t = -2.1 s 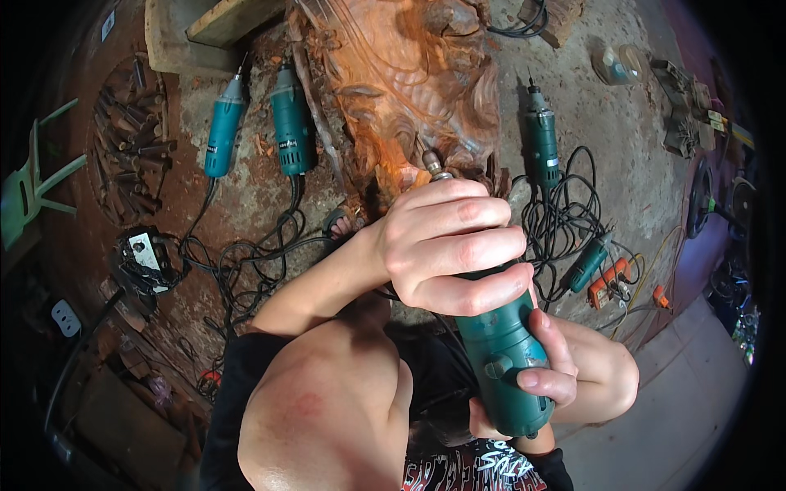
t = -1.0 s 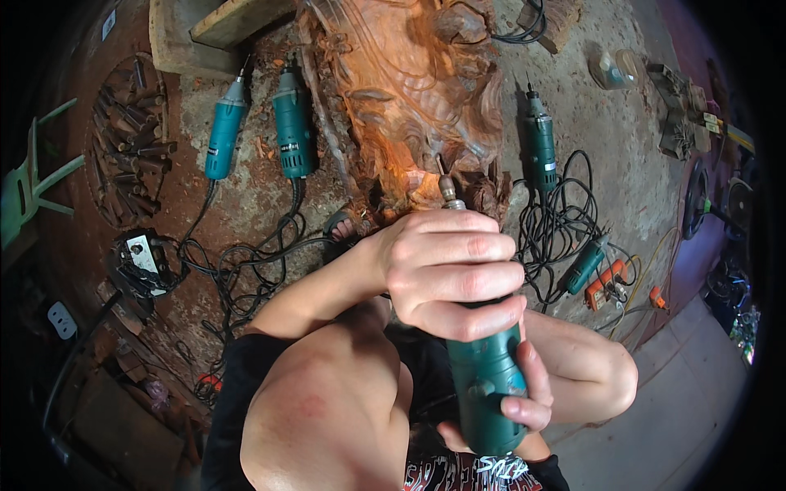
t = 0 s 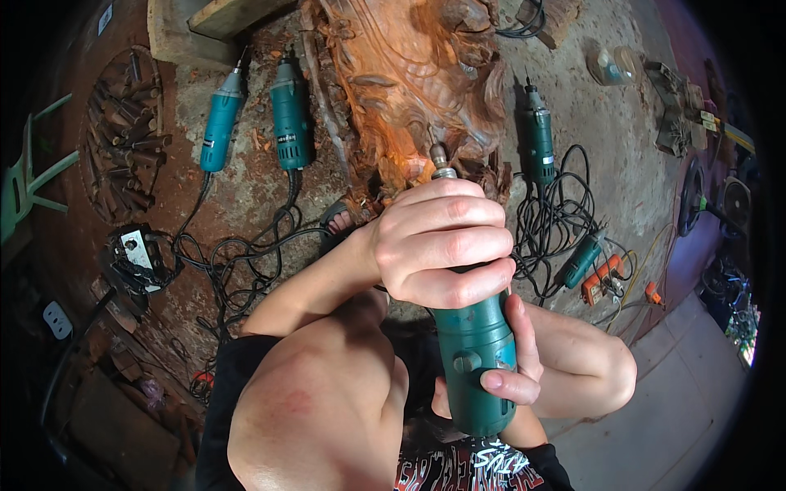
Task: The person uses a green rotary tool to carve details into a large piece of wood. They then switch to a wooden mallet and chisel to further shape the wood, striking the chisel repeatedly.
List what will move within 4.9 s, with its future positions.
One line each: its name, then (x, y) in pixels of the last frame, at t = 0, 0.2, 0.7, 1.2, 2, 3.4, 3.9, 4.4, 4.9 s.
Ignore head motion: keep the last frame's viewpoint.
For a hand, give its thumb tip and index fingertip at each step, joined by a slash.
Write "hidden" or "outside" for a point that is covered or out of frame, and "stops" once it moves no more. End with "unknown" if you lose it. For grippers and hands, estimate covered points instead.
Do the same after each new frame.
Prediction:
green rotary tool: (470, 322) (473, 328) (469, 322) (470, 335) (483, 341) (484, 331) (483, 331) (483, 328) (490, 324)
left hand: (497, 268)/(504, 265) (500, 275)/(505, 271) (498, 266)/(502, 263) (499, 279)/(503, 276) (523, 278)/(521, 290) (516, 275)/(519, 275) (518, 275)/(518, 273) (522, 268)/(520, 273) (520, 260)/(520, 265)
right hand: (426, 376)/(473, 377) (427, 379)/(474, 381) (428, 372)/(471, 377) (422, 386)/(471, 389) (449, 430)/(488, 406) (465, 444)/(478, 408) (468, 434)/(484, 403) (461, 419)/(481, 397) (473, 399)/(499, 384)

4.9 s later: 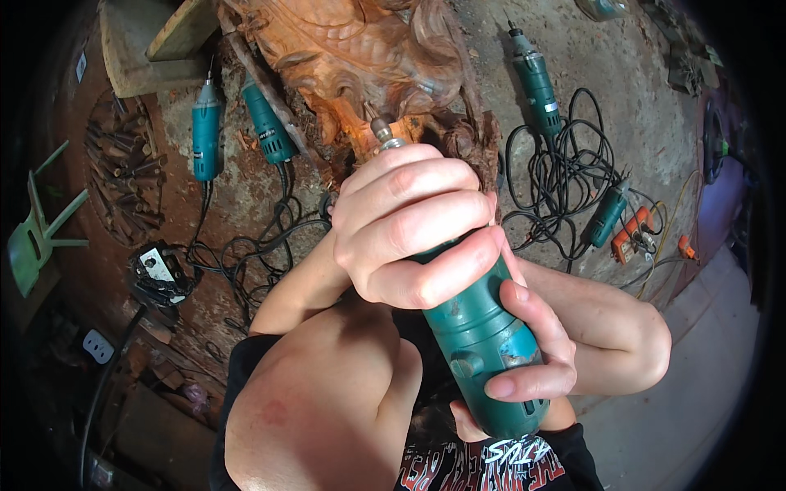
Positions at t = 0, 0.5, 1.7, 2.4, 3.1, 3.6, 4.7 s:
green rotary tool: (469, 309) (474, 301) (478, 287) (476, 293) (470, 325) (467, 313) (466, 330)
left hand: (503, 226)/(493, 235) (493, 210)/(498, 225) (498, 219)/(503, 216) (504, 224)/(503, 222) (503, 243)/(499, 255) (500, 216)/(497, 241) (485, 279)/(492, 285)
right hand: (461, 394)/(485, 380) (450, 393)/(482, 380) (450, 373)/(504, 368) (457, 376)/(511, 365) (453, 394)/(511, 375) (453, 401)/(517, 376) (435, 354)/(468, 328)

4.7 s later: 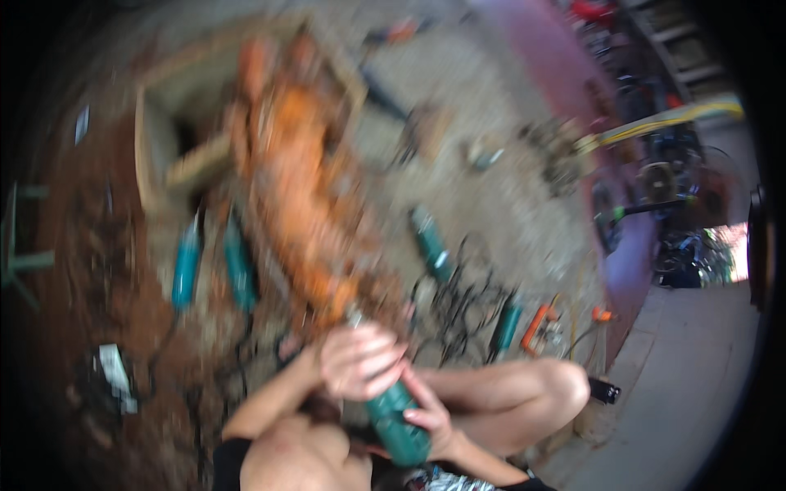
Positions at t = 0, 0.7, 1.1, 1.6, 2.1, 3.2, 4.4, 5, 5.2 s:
green rotary tool: (386, 399) (386, 400) (408, 383) (409, 358) (416, 348) (411, 343) (413, 340) (419, 330) (420, 328)
large carved wooden statue: (301, 184) (308, 193) (320, 194) stops
left hand: (389, 363)/(393, 363) (385, 363)/(398, 364) (412, 345)/(425, 343) (424, 331)/(422, 325) (424, 322)/(424, 310) (416, 309)/(423, 302) (415, 317)/(419, 300) (410, 312)/(422, 297) (411, 311)/(423, 296)
right hand: (372, 430)/(386, 396) (381, 304)/(402, 280) (390, 346)/(426, 298) (423, 421)/(399, 348) (441, 389)/(410, 351) (452, 387)/(435, 315) (447, 385)/(447, 315) (450, 378)/(450, 307) (460, 374)/(459, 305)

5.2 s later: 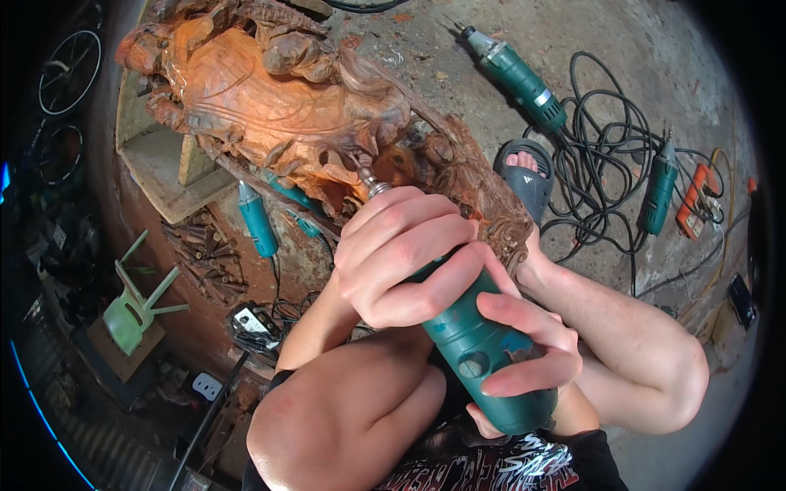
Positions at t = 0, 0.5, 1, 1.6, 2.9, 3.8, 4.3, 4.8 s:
green rotary tool: (461, 317) (459, 313) (461, 307) (477, 306) (484, 324) (483, 328) (484, 327) (484, 320)
left hand: (470, 258)/(475, 244) (471, 253)/(475, 239) (477, 243)/(474, 236) (496, 255)/(487, 245) (492, 271)/(487, 265) (498, 289)/(480, 276) (491, 282)/(479, 273) (489, 272)/(480, 265)
right hand: (511, 405)/(542, 276) (501, 403)/(533, 280) (475, 418)/(534, 326) (469, 407)/(523, 350) (477, 412)/(528, 373) (473, 415)/(521, 388) stops

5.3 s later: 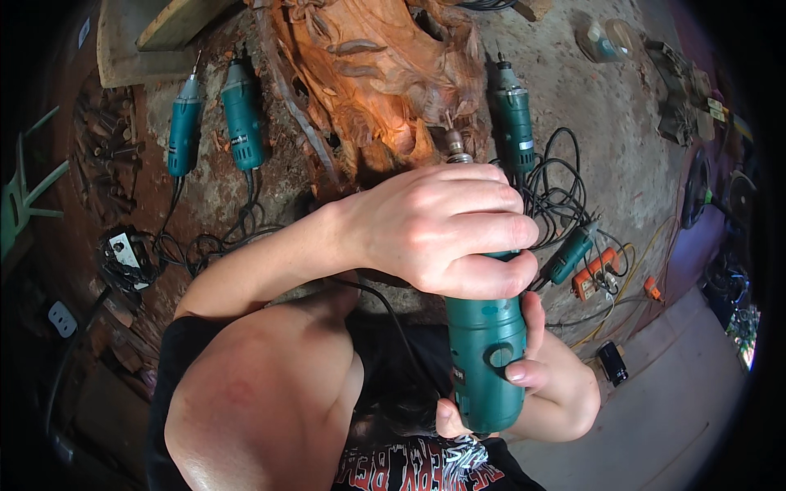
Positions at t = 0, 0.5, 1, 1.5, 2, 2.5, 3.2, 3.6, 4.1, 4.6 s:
green rotary tool: (483, 307) (483, 306) (483, 301) (480, 292) (438, 300) (447, 289) (450, 290) (450, 287) (449, 284) (463, 294)
left hand: (503, 267)/(514, 259) (508, 270)/(518, 262) (502, 258)/(517, 250) (500, 252)/(519, 241) (468, 252)/(493, 256) (473, 254)/(492, 242) (475, 247)/(503, 242) (482, 248)/(506, 243) (479, 252)/(499, 237) (498, 252)/(508, 233)

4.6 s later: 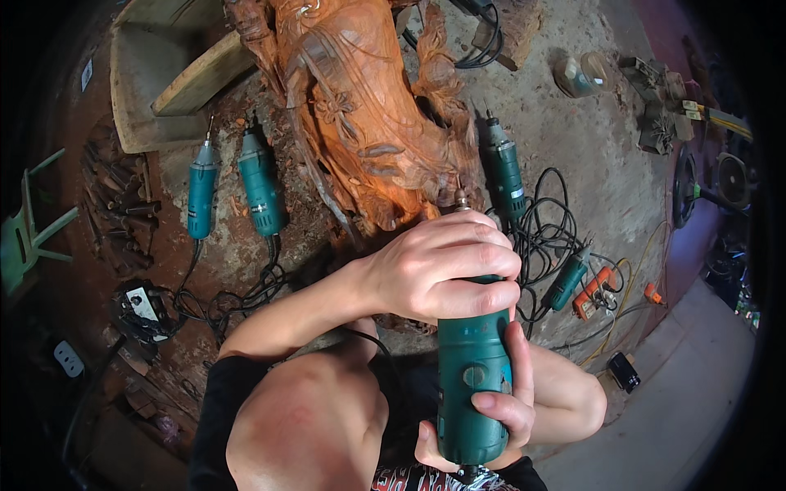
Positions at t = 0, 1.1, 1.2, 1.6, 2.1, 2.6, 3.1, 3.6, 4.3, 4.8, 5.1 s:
green rotary tool: (473, 336) (471, 332) (478, 342) (501, 316) (500, 305) (503, 323) (470, 345) (469, 331) (482, 329) (483, 328) (490, 335)
left hand: (497, 302)/(503, 289) (496, 299)/(506, 286) (502, 308)/(507, 299) (511, 299)/(525, 295) (504, 283)/(519, 280) (510, 296)/(526, 293) (500, 305)/(513, 299) (501, 300)/(510, 283) (508, 295)/(510, 273) (508, 287)/(519, 272) (513, 298)/(524, 281)
right hand: (465, 378)/(429, 391) (454, 390)/(508, 377) (463, 390)/(518, 361) (486, 375)/(529, 317) (486, 353)/(526, 305) (498, 389)/(534, 333) (430, 411)/(473, 411) (426, 396)/(462, 403) (450, 385)/(481, 398) (472, 400)/(495, 392) (454, 425)/(511, 408)

